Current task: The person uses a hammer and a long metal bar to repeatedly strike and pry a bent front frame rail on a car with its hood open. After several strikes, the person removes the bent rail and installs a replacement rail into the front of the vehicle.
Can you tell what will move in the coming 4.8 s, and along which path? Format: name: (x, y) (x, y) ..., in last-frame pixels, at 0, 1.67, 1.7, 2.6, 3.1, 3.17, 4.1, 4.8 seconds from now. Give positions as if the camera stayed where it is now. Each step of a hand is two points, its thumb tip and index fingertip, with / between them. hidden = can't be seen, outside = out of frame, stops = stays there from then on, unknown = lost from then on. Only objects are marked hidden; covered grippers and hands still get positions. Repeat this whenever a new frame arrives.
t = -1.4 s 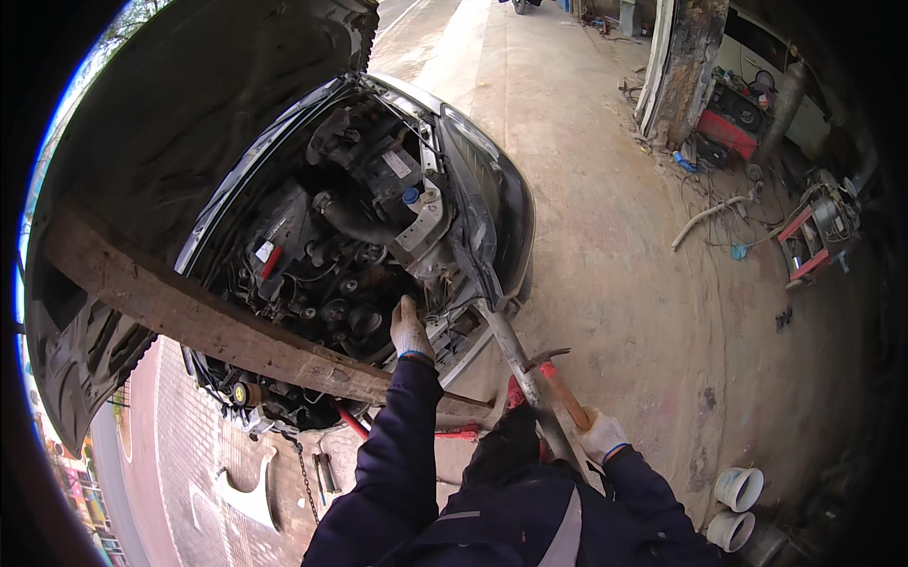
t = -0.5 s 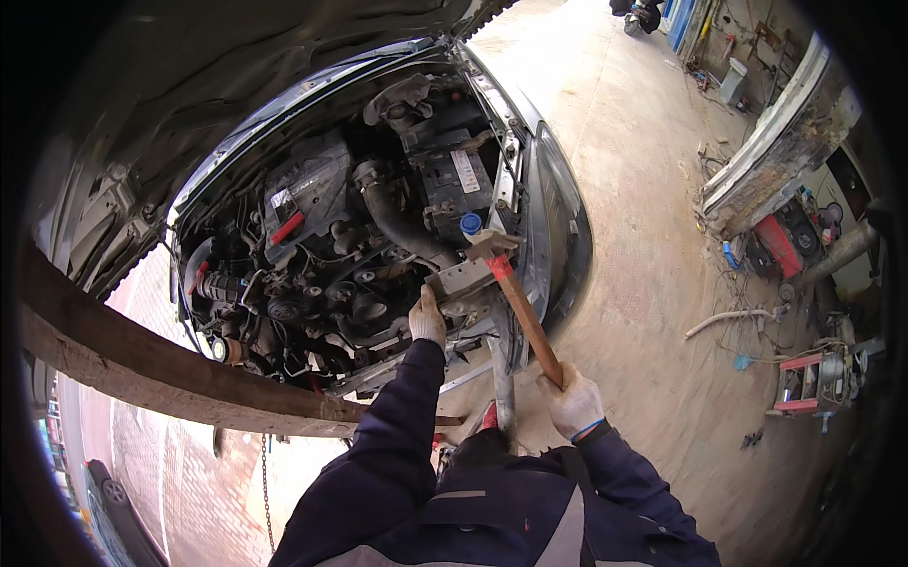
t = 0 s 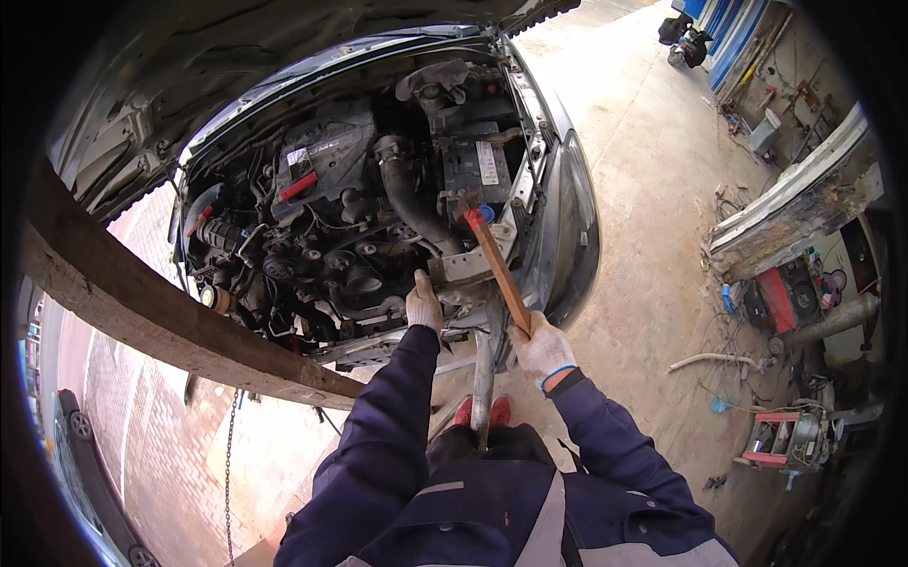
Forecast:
claw hammer with red-taped wooden handle: (504, 279) (568, 373) (570, 377) (594, 408) (597, 440) (599, 440) (558, 485) (597, 425)
left hand: (412, 270)/(435, 285) (426, 268)/(438, 283) (425, 267)/(438, 283) (431, 258)/(446, 269) (429, 257)/(444, 274) (429, 257)/(441, 272) (414, 260)/(419, 270) (358, 275)/(362, 280)
right hand: (514, 328)/(528, 326) (564, 411)/(573, 412) (567, 416)/(573, 418) (579, 442)/(580, 449) (579, 469)/(578, 476) (579, 467)/(577, 473) (558, 478)/(552, 482) (590, 428)/(585, 433)

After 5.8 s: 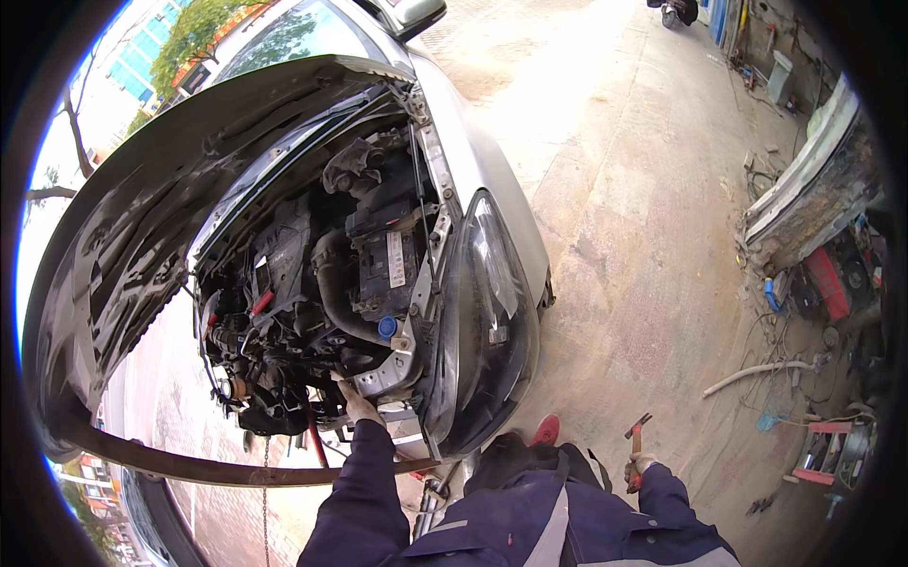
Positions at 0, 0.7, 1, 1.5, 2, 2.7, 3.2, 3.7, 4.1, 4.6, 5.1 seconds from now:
claw hammer with red-taped wooden handle: (636, 451) (621, 456) (632, 446) (618, 344) (481, 452) (477, 468) outside outside outside outside outside
small sledgehammer with metal handle: hidden hidden hidden hidden (445, 477) (445, 477) (445, 477) (445, 477) (453, 470) (447, 510) (445, 516)
left hand: (338, 380)/(353, 379) (352, 378)/(371, 376) (353, 376)/(376, 377) (352, 385)/(375, 381) (351, 408)/(359, 388) (396, 489)/(413, 459) outside outside outside outside outside
right hand: (629, 455)/(628, 461) (614, 468)/(618, 467) (622, 459)/(622, 460) (597, 408)/(602, 389) (516, 472)/(517, 458) (504, 500)/(509, 486) (475, 538)/(478, 526) (459, 480)/(458, 471) (457, 467)/(457, 461) (450, 517)/(456, 512) (453, 512)/(464, 506)

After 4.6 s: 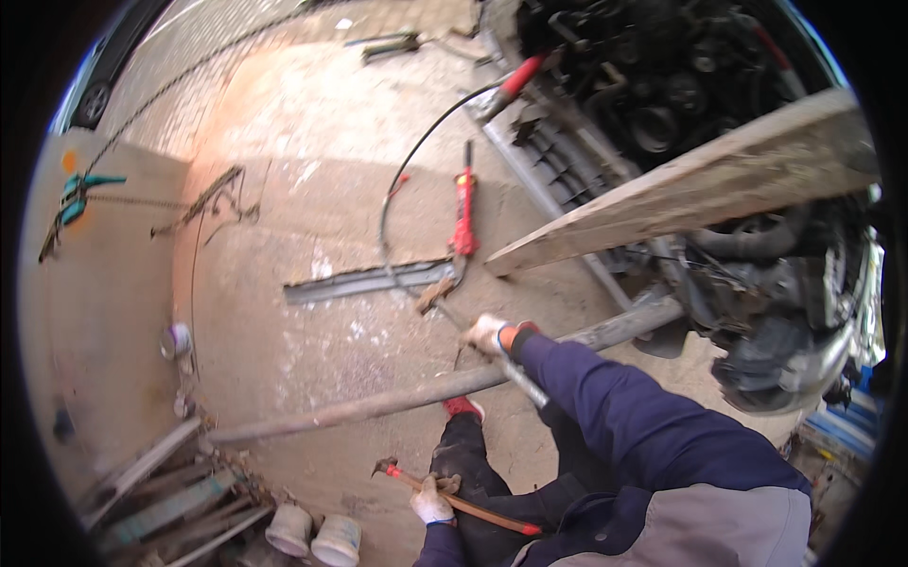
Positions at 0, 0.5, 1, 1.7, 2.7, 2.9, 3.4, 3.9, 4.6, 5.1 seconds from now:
claw hammer with red-taped wooden handle: (451, 500) (387, 442) (387, 457) (385, 465) (392, 469) (387, 471) (391, 477) (388, 478) (374, 459) (377, 469)
small sledgehammer with metal handle: (481, 340) (768, 478) (876, 359) hidden hidden hidden hidden (838, 366) (805, 387) (800, 402)
left hand: (428, 478)/(432, 476) (356, 414)/(364, 416) (352, 437)/(359, 438) (351, 445)/(359, 450) (352, 455)/(362, 457) (352, 454)/(361, 458) (352, 462)/(363, 465) (356, 463)/(367, 468) (346, 440)/(353, 445) (347, 455)/(357, 459)
right hand: (461, 344)/(473, 349) (747, 471)/(739, 469) (863, 350)/(855, 348) (885, 324)/(870, 328) unknown

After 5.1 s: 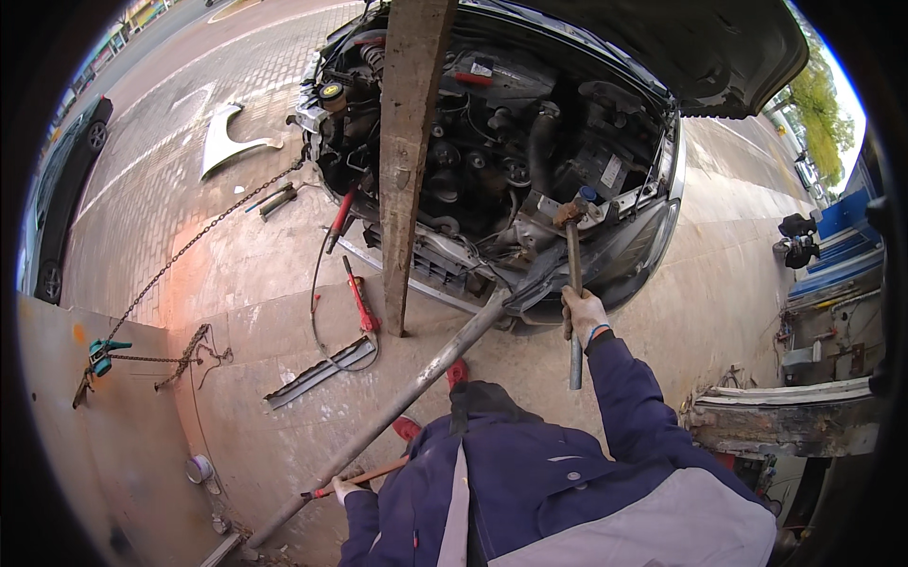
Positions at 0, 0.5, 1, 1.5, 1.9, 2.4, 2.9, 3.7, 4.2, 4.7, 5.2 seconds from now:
claw hammer with red-taped wooden handle: (357, 479) (354, 492) (337, 509) (317, 494) (315, 482) (327, 443) (304, 452) (285, 367) stops
small sledgehammer with metal handle: (576, 291) (511, 366) (514, 407) (537, 419) (534, 448) (514, 450) (529, 443) (511, 394) hidden hidden hidden
silver sheet-metal rail: (321, 373) (321, 373) (321, 373) (321, 373) (321, 373) (321, 373) (321, 373) (321, 373) (321, 373) (321, 373) (331, 388)
left hand: (333, 472)/(341, 475) (331, 488)/(340, 490) (322, 495)/(324, 495) (310, 486)/(316, 475) (303, 477)/(315, 465) (313, 431)/(326, 426) (286, 449)/(295, 443) (359, 482)/(361, 481) (383, 460)/(374, 456) (372, 468)/(365, 466) (368, 461)/(361, 461)
right hand: (564, 286)/(567, 300) (495, 372)/(502, 383) (498, 405)/(499, 412) (536, 427)/(535, 432) (536, 458)/(531, 461) (525, 473)/(529, 468) (542, 454)/(543, 452) (518, 398)/(523, 397) (423, 359)/(427, 358) (349, 368)/(340, 345) (352, 381)/(364, 375)

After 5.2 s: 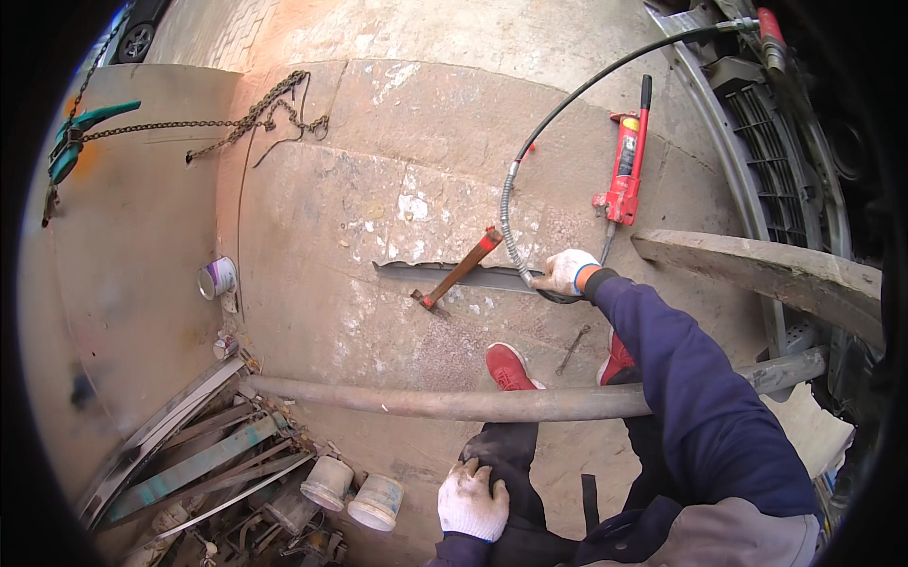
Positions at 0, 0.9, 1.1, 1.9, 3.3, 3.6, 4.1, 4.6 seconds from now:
silver sheet-metal rail: (490, 276) (550, 306) (471, 296) hidden hidden hidden hidden hidden
left hand: (501, 484)/(487, 469) (445, 286)/(452, 286) (401, 296)/(404, 295) unknown
right hand: (535, 286)/(555, 281) (618, 335)/(633, 323) (615, 325)/(627, 291) outside unknown

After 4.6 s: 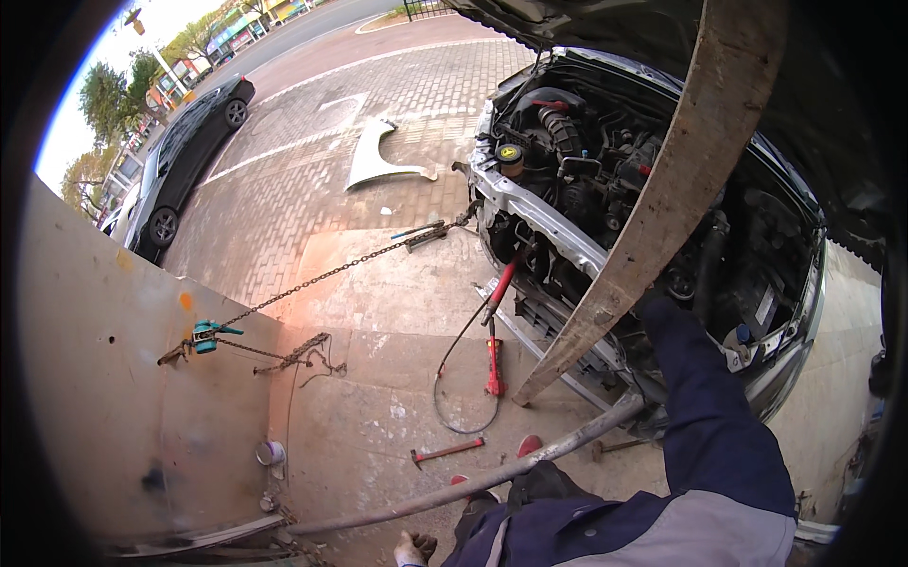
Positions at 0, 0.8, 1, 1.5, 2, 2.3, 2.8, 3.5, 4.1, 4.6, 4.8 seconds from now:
silver sheet-metal rail: (560, 234) (607, 271) (610, 271) (606, 268) (596, 259) (591, 261) (583, 255) (582, 253) (581, 252) (590, 260) (594, 270)
left hand: (396, 531)/(413, 534) (371, 461)/(383, 469) (386, 452)/(393, 458) (376, 471)/(380, 473) (432, 360)/(429, 363) (515, 254)/(522, 234) (559, 234)/(573, 221) (561, 232)/(572, 221) (550, 232)/(565, 220) (537, 238)/(555, 217) (537, 243)/(554, 214)
right hand: (608, 273)/(607, 262) (596, 287)/(613, 255) (592, 287)/(610, 253) (599, 285)/(623, 256) (616, 290)/(634, 257) (621, 303)/(640, 268) (623, 310)/(646, 275) (621, 304)/(641, 269) (616, 298)/(636, 269) (615, 298)/(645, 280) (648, 337)/(657, 351)

